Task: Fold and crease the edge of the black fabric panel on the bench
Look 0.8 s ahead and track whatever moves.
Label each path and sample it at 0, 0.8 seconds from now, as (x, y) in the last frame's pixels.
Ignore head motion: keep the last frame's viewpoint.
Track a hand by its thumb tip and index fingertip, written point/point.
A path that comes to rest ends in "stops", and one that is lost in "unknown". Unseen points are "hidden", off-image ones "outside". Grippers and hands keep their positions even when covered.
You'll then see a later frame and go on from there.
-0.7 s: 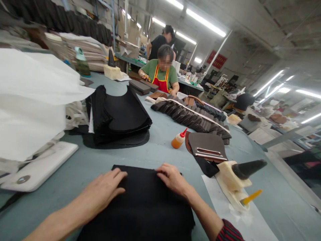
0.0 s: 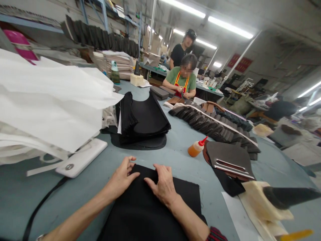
left hand: (138, 171)/(137, 161) (130, 172)/(136, 169)
right hand: (147, 178)/(153, 166) (154, 177)/(145, 171)

